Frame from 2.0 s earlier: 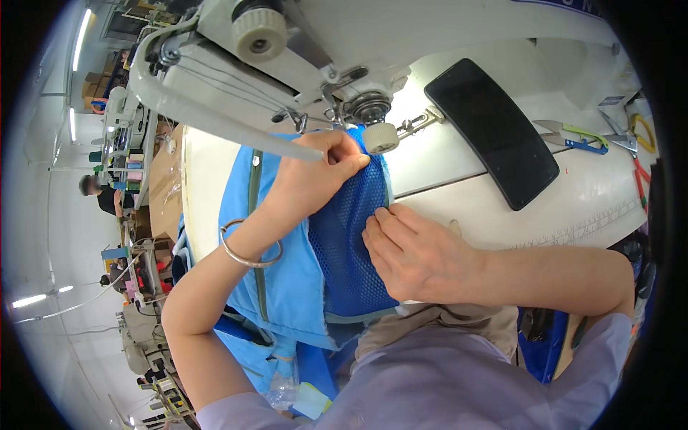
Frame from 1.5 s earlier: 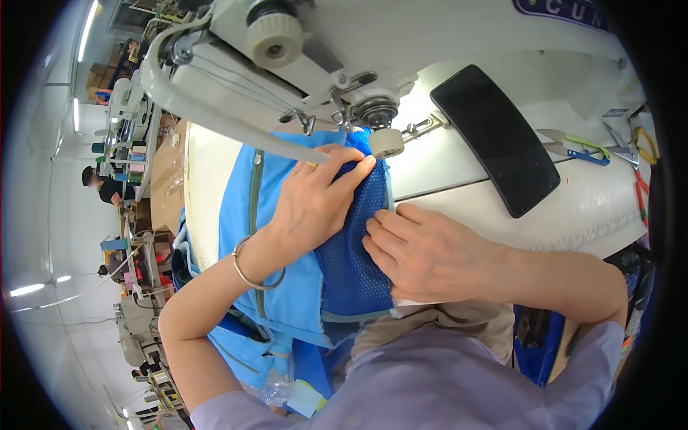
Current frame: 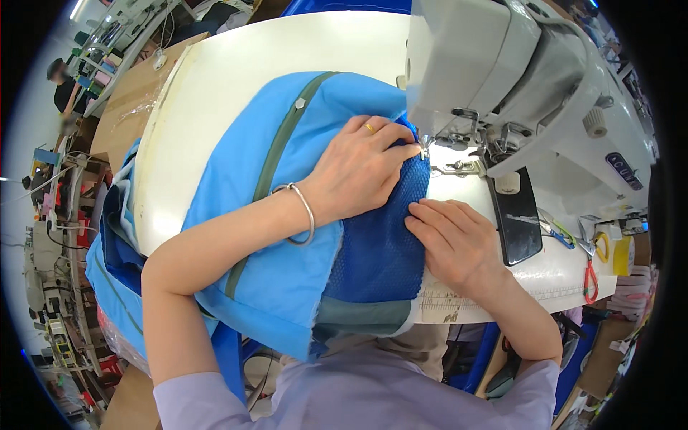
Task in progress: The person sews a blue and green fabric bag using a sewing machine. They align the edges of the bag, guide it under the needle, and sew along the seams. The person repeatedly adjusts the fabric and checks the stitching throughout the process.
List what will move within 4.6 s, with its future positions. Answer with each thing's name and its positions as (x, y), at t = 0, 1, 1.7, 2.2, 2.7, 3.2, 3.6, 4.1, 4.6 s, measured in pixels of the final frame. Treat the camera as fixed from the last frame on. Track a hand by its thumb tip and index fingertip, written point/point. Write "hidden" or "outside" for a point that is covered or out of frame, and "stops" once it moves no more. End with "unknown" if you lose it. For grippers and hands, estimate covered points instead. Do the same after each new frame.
blue and green fabric bag: (312, 231) (313, 234) (300, 227) (303, 260) (324, 241) (317, 226) stops
left hand: (393, 161)/(415, 149) (355, 206)/(400, 202) (275, 253)/(308, 232) (370, 233)/(411, 235) (362, 229)/(387, 227) (373, 244)/(408, 226) (345, 234)/(380, 223) (370, 212)/(407, 210) (374, 268)/(396, 236)
right hand: (422, 243)/(413, 219) (412, 268)/(400, 249) (322, 343)/(313, 332) (310, 366)/(334, 381) (386, 325)/(394, 303) (386, 302)/(388, 291) (386, 294)/(390, 284) (372, 308)/(374, 287) (360, 349)/(376, 335)

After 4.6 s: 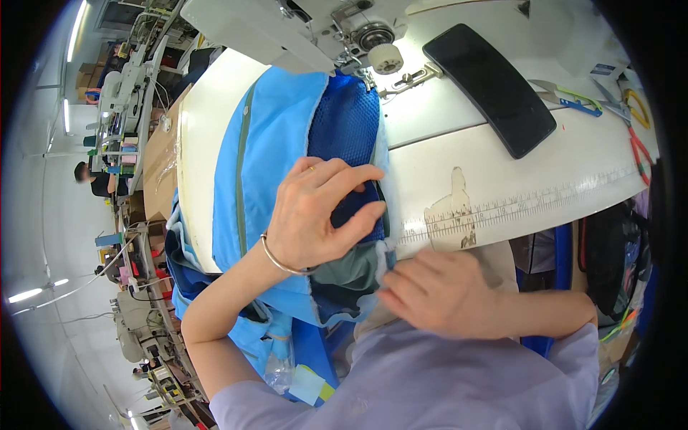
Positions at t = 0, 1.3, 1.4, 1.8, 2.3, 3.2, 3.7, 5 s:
left hand: (371, 213)/(377, 174) (294, 215)/(297, 183) (294, 217)/(300, 184) (339, 242)/(353, 213) (352, 240)/(365, 220) (349, 248)/(366, 220) (353, 244)/(363, 228) (356, 202)/(379, 183)
right hand: (392, 300)/(403, 282) (385, 143)/(389, 139) (377, 157)/(374, 148) (372, 253)/(370, 234) (383, 288)/(366, 260) (392, 264)/(385, 238) (384, 262)/(383, 236) (404, 245)/(393, 223)

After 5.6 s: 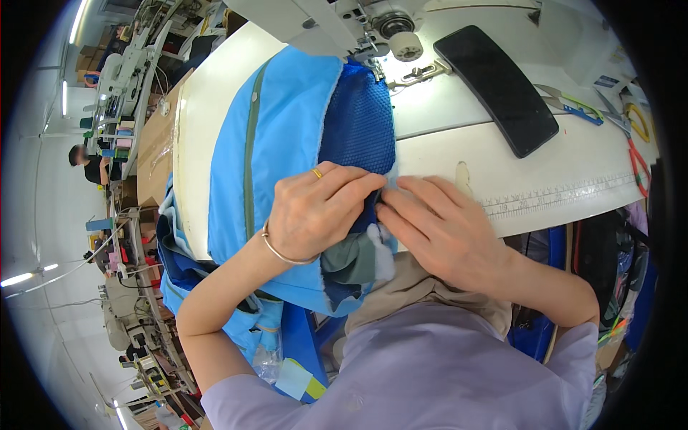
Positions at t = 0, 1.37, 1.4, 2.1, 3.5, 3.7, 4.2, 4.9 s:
blue and green fabric bag: (301, 174) (302, 177) (301, 177) (304, 175) (302, 170) (302, 168) (308, 172) (317, 185)
left hand: (357, 194)/(378, 177) (347, 183)/(380, 161) (349, 183)/(381, 162) (368, 189)/(391, 166) (355, 176)/(382, 143) (357, 169)/(385, 141) (343, 133)/(373, 108) (370, 177)/(375, 127)
right hand: (405, 229)/(398, 210) (396, 244)/(393, 221) (394, 243)/(393, 221) (420, 245)/(418, 226) (413, 189)/(412, 164) (419, 180)/(418, 162) (422, 188)/(415, 174) (414, 211)/(402, 193)

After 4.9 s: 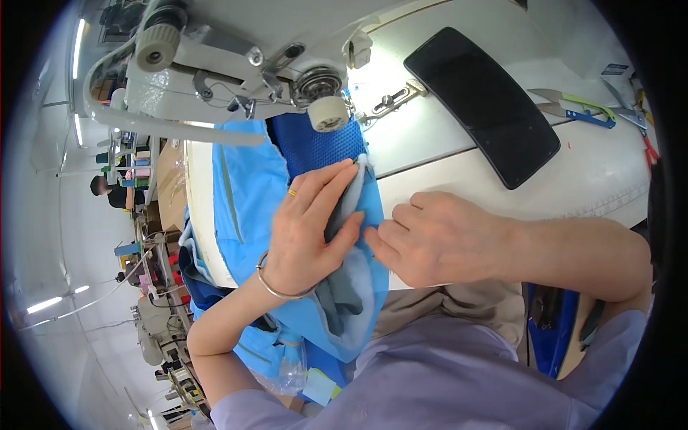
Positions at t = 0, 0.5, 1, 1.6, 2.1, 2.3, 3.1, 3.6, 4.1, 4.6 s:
blue and green fabric bag: (301, 231) (300, 232) (306, 224) (304, 221) (296, 227) (292, 217) (288, 198) (283, 203) stops
left hand: (354, 215)/(351, 167) (342, 191)/(355, 164) (321, 191)/(323, 172) (327, 190)/(333, 165) (334, 187)/(354, 168) (356, 209)/(359, 168) (341, 157)/(355, 134) (342, 193)/(317, 178) (326, 203)/(314, 192) (360, 197)/(347, 191)
right hand: (402, 245)/(387, 229) (405, 226)/(399, 214) (408, 232)/(409, 221) (397, 189)/(389, 167) (405, 186)/(386, 160) (414, 187)/(379, 158) (415, 158)/(378, 130) (395, 174)/(364, 155) (395, 200)/(365, 184) (395, 217)/(372, 197)

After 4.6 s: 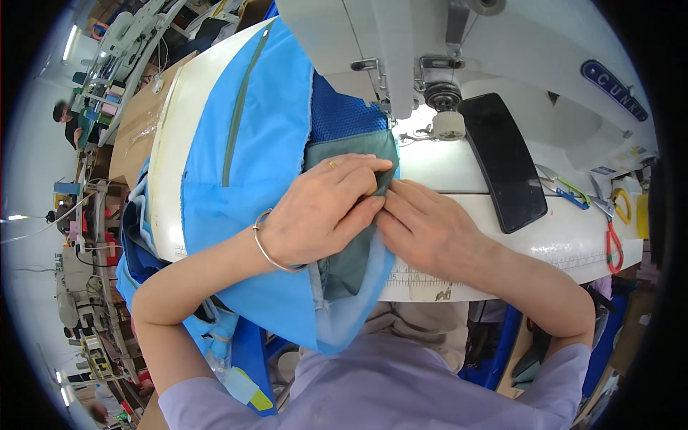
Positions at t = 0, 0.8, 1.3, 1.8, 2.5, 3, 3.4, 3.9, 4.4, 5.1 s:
blue and green fabric bag: (288, 188) (277, 164) (275, 160) (278, 167) (275, 165) (276, 159) (278, 159) (290, 174) (212, 192) (286, 225)
left hand: (374, 204)/(361, 195) (351, 164)/(381, 135) (365, 166)/(396, 143) (362, 163)/(396, 137) (367, 164)/(392, 137) (356, 162)/(393, 138) (358, 167)/(393, 142) (227, 143)/(234, 108) (93, 178)/(103, 157) (171, 266)/(176, 242)
right hand: (394, 233)/(381, 208) (378, 242)/(368, 195) (382, 243)/(369, 204) (387, 230)/(377, 201) (387, 229)/(380, 202) (390, 220)/(382, 194) (393, 221)/(386, 195) (404, 212)/(394, 187) (347, 258)/(364, 209) (326, 363)/(336, 345)

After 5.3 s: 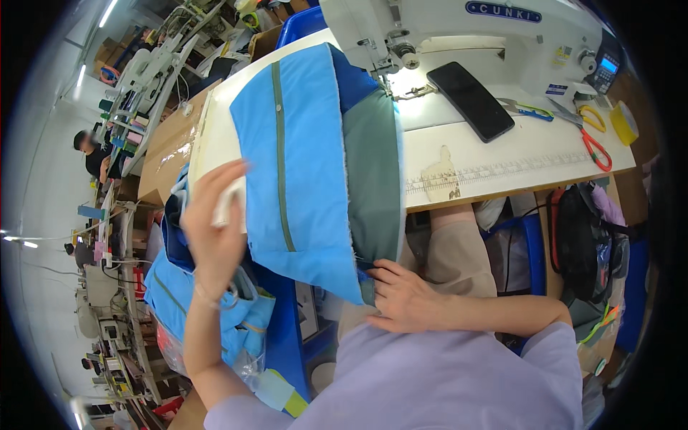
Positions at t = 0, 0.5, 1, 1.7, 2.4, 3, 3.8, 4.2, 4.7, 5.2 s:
blue and green fabric bag: (317, 172) (316, 171) (314, 163) (323, 156) (324, 160) (320, 159) (325, 142) (324, 157) (267, 165) (315, 172)
left hand: (230, 195)/(241, 163) (343, 97)/(332, 101) (344, 97)/(336, 91) (363, 122)/(381, 118) (375, 203)/(382, 199) (350, 160)/(383, 144) (364, 135)/(393, 127) (263, 115)/(242, 135) (89, 215)/(99, 187) (219, 224)/(220, 205)
right hand: (365, 318)/(371, 297) (366, 243)/(362, 244) (350, 298)/(358, 301) (354, 294)/(362, 292) (363, 297)/(372, 300) (376, 292)/(380, 297) (388, 250)/(377, 264) (435, 227)/(430, 247) (359, 200)/(340, 168) (395, 285)/(392, 263)

